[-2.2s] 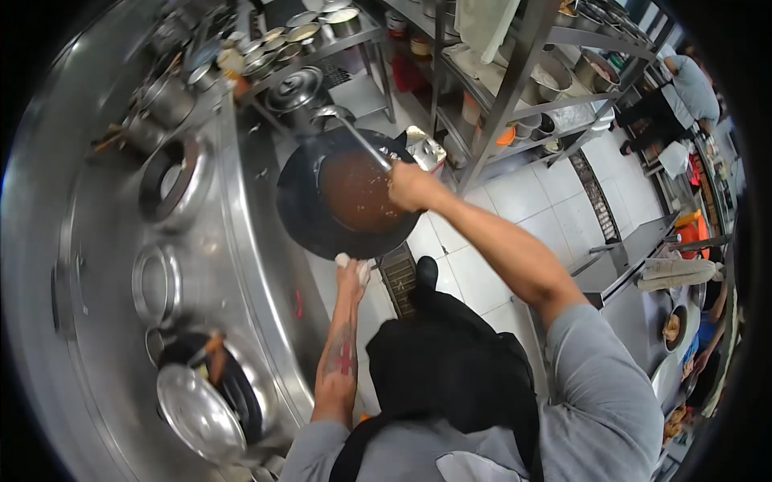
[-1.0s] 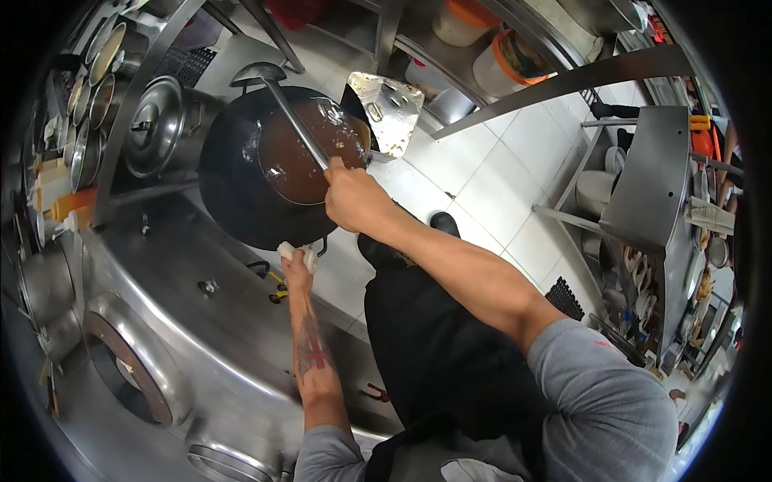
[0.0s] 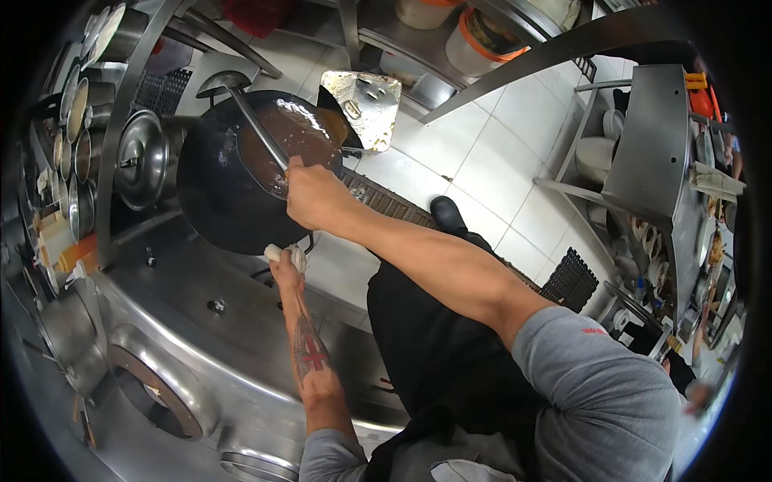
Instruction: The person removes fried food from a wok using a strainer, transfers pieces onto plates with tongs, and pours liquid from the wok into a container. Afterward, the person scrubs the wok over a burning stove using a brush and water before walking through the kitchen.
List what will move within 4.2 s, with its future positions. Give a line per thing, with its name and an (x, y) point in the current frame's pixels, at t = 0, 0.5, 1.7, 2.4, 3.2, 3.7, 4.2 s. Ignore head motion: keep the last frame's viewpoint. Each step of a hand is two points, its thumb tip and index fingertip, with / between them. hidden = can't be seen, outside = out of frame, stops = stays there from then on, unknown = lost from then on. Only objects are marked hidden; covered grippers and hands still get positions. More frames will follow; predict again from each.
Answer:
large black wok: (259, 172) (258, 169) (256, 163) (271, 139) (247, 343) outside outside
long steel ladle with wooden grip: (259, 130) (260, 123) (273, 111) (319, 78) hidden hidden outside
white cloth: (285, 255) (280, 254) (276, 252) (293, 230) (404, 461) outside outside
left hand: (287, 249)/(286, 243) (283, 247)/(282, 239) (279, 243)/(275, 235) (305, 226)/(281, 225) (376, 467)/(389, 463) outside outside
right hand: (300, 190)/(302, 174) (300, 185)/(303, 166) (311, 177)/(318, 159) (359, 135)/(361, 129) unknown

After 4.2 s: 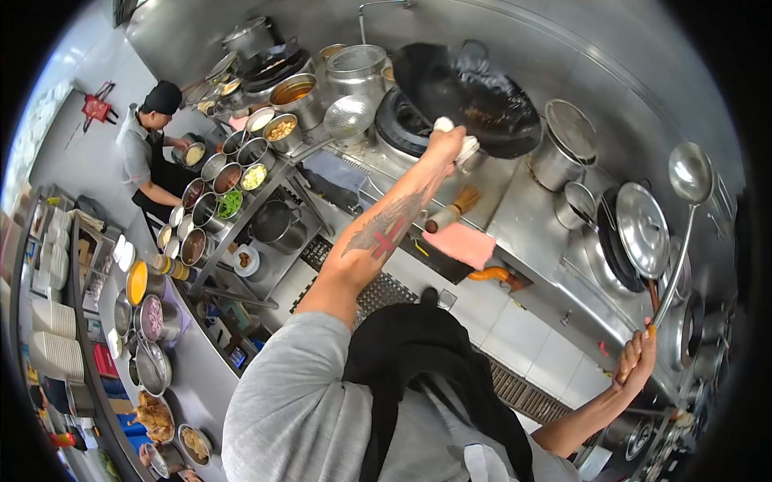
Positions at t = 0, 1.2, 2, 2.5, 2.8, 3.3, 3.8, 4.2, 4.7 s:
large black wok: (468, 99) (429, 106) stops
long steel ladle with wooden grip: (680, 255) (352, 57) (492, 140) (461, 226) (461, 226) (461, 226) (461, 226) (461, 226) (466, 218)
white cloth: (458, 140) (313, 160) (334, 170) (370, 210) (351, 187) (312, 181) (295, 189) (299, 183) (350, 160)
left hand: (464, 130)/(465, 133) (312, 155)/(321, 155) (329, 166)/(347, 168) (373, 204)/(388, 210) (337, 161)/(354, 168) (281, 160)/(285, 162) (302, 187)/(312, 189) (297, 168)/(307, 173) (353, 155)/(343, 163)
right hand: (649, 334)/(648, 318) (351, 48)/(345, 51) (455, 152)/(464, 153) (397, 228)/(424, 221) (366, 198)/(372, 188) (355, 191)/(357, 194) (297, 184)/(298, 190) (297, 187)/(306, 185) (434, 256)/(439, 267)

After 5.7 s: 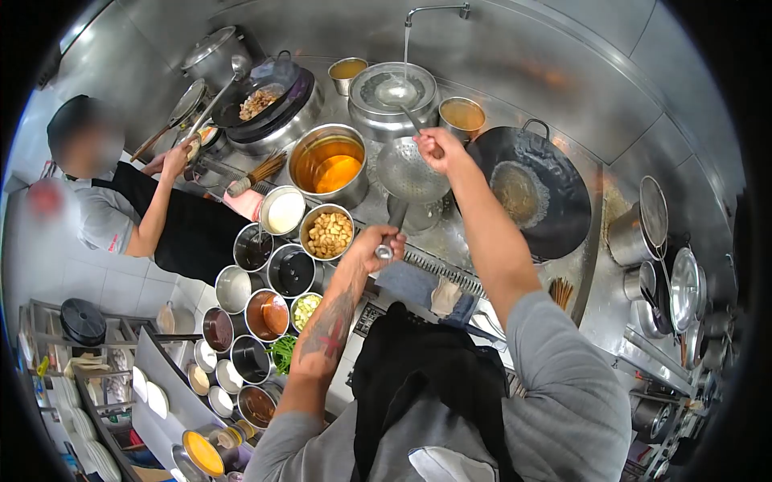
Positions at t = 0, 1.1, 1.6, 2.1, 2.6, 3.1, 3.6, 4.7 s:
long steel ladle with wooden grip: (411, 117) (432, 99) (460, 78) (428, 106) (470, 78) (417, 111) (567, 151) (410, 113)
perforated steel skimmer: (410, 175) (413, 206) stops
left hand: (395, 229)/(397, 233) (391, 280)/(396, 282) (367, 308)/(358, 300) (359, 302)/(349, 291) (347, 300)/(338, 288) (365, 301)/(355, 288) (482, 338)/(478, 342) (392, 332)/(389, 321)
right hand: (421, 140)/(420, 143) (449, 142)/(453, 138) (465, 88)/(455, 86) (437, 130)/(441, 131) (468, 89)/(459, 90) (430, 119)/(432, 124) (587, 174)/(586, 180) (419, 112)/(413, 116)

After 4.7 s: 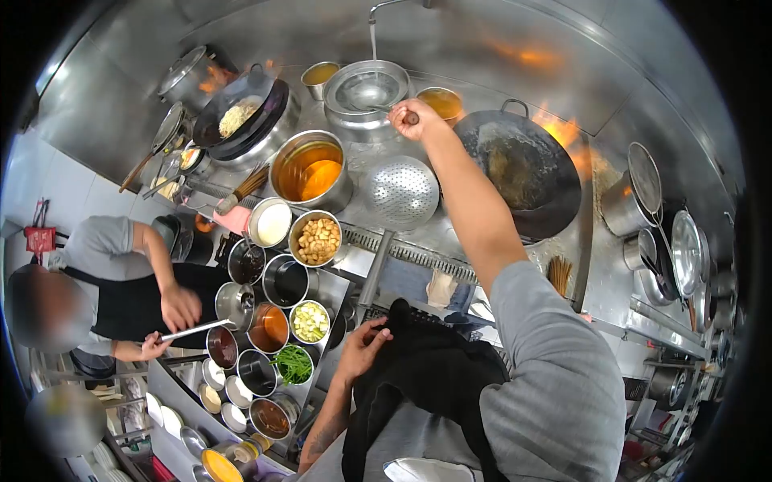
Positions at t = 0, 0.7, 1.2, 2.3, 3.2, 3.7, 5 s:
long steel ladle with wooden grip: (384, 108) (563, 197) (496, 166) (496, 205) (496, 163) (527, 209) (563, 314)
bamboo wok brush: (560, 277) (560, 277) (568, 289) (537, 177) (611, 191) (595, 244) (570, 230)
left hand: (388, 332)/(385, 322) (561, 310)/(560, 305) (493, 224)/(484, 218) (486, 232)/(480, 241) (485, 162)/(491, 152) (494, 295)/(481, 301) (459, 282)/(464, 279)
right hand: (391, 107)/(385, 111) (578, 229)/(581, 239) (576, 303)/(571, 307) (557, 196)/(556, 191) (628, 226)/(630, 214) (605, 262)/(607, 251) (585, 247)/(583, 231)

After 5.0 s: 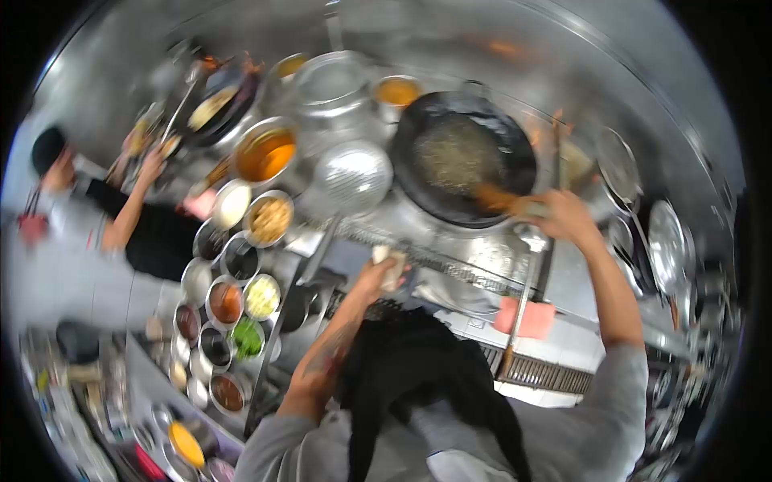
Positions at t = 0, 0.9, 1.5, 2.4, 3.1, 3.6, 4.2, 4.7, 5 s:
large black wok: (466, 157) (466, 152) (448, 154) (462, 143) (467, 150) stops
long steel ladle with wooden grip: (522, 295) (522, 295) (522, 295) (522, 295) (522, 295) (538, 187) (344, 99) (361, 95) (364, 80)
white cloth: (388, 265) (444, 212) (382, 164) (396, 151) (436, 200) (400, 238) (315, 250) (334, 115) (352, 113)
bamboo wok brush: (511, 204) (485, 178) (525, 199) (474, 215) (508, 277) stops
left hand: (396, 257)/(404, 256) (452, 199)/(456, 206) (396, 172)/(393, 177) (406, 168)/(392, 153) (447, 196)/(452, 201) (416, 230)/(413, 230) (322, 243)/(324, 237) (333, 105)/(338, 106) (353, 106)/(354, 112)
right hand: (525, 220)/(525, 205) (489, 182)/(492, 178) (533, 229)/(538, 226) (488, 264)/(491, 257) (506, 334)/(524, 325) (526, 256)/(529, 254) (338, 104)/(339, 109) (353, 102)/(356, 109) (369, 109)/(374, 103)

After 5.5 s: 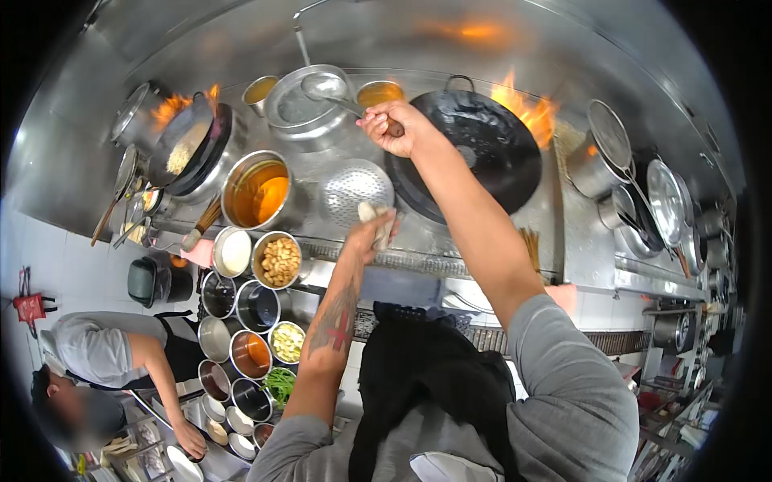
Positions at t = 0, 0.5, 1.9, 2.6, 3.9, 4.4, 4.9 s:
large black wok: (470, 152) (469, 153) (485, 139) (465, 154) (469, 153) stops
long steel ladle with wooden grip: (350, 106) (555, 127) (553, 234) (559, 281) (576, 271) stops
white cloth: (376, 222) (472, 238) (456, 173) (468, 219) (417, 274) stops
bamboo wok brush: (531, 247) (531, 247) (531, 247) (531, 247) (440, 161) (446, 187) (496, 159)
left hand: (389, 213)/(391, 213) (464, 217)/(475, 221) (447, 183)/(432, 162) (470, 209)/(470, 213) (502, 223)/(498, 221) stops
right hand: (370, 111)/(366, 119) (574, 166)/(576, 169) (543, 313)/(549, 301) (547, 342)/(554, 339) (479, 172)/(476, 167) (500, 164)/(499, 162) (508, 155)/(513, 159)

